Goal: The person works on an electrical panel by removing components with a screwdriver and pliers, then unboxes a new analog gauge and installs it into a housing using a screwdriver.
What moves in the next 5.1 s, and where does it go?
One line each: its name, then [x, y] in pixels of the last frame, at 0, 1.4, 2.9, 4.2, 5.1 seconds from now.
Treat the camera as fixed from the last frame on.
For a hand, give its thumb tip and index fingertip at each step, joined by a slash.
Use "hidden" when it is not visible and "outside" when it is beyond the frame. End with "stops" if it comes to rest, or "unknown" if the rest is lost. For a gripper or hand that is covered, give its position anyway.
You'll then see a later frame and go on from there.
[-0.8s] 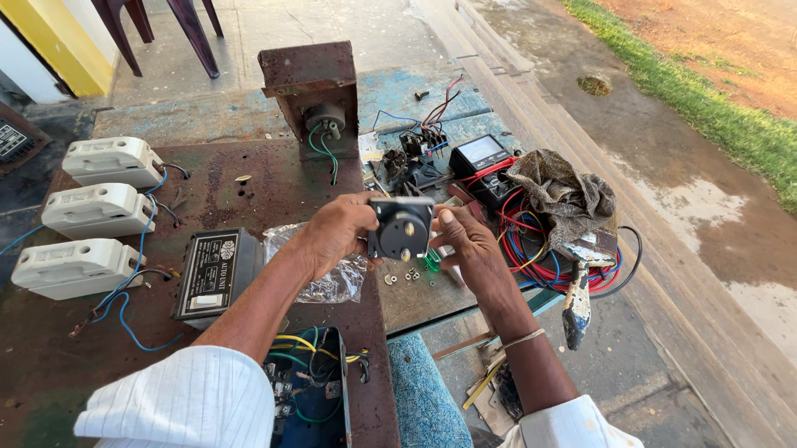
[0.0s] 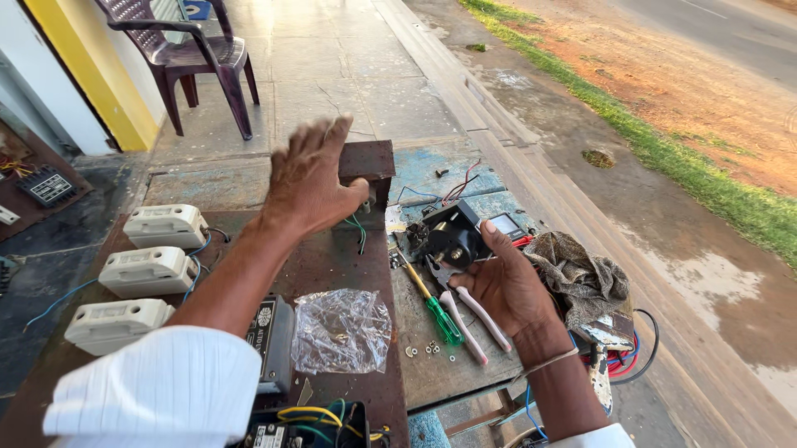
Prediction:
black and white analog gauge: [456, 236] [343, 244] [350, 253] [418, 333] [420, 325]
rusty brown metal gauge housing: [359, 178] [358, 254] [364, 260] stops
left hand: [352, 186]/[343, 117] [337, 331]/[348, 276] [356, 306]/[342, 237] [357, 287]/[338, 252] [362, 297]/[341, 261]
right hand: [487, 227]/[463, 225] [353, 276]/[353, 225] [361, 282]/[352, 237] [416, 364]/[440, 315] [444, 299]/[468, 287]

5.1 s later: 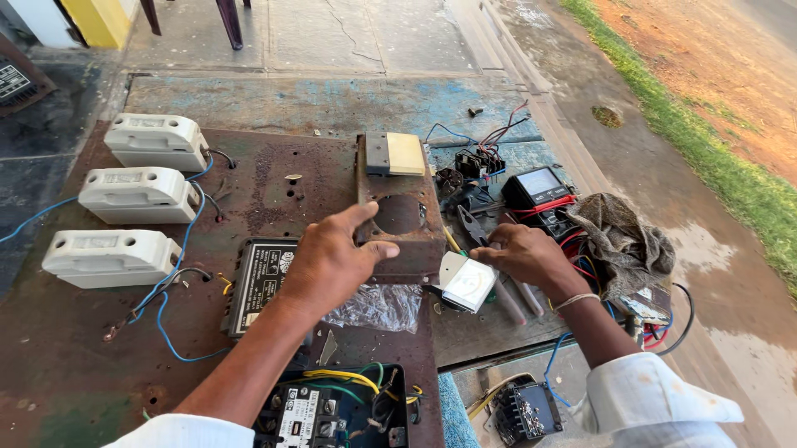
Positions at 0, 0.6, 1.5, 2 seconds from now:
pliers with pale pink handles: [501, 264] [514, 240] [439, 179] [435, 216]
left hand: [398, 251]/[371, 205] [398, 263]/[368, 213] [399, 259]/[361, 247] [402, 268]/[366, 241]
right hand: [471, 257]/[494, 245] [501, 231]/[497, 226] [461, 207]/[448, 167] [465, 226]/[459, 188]

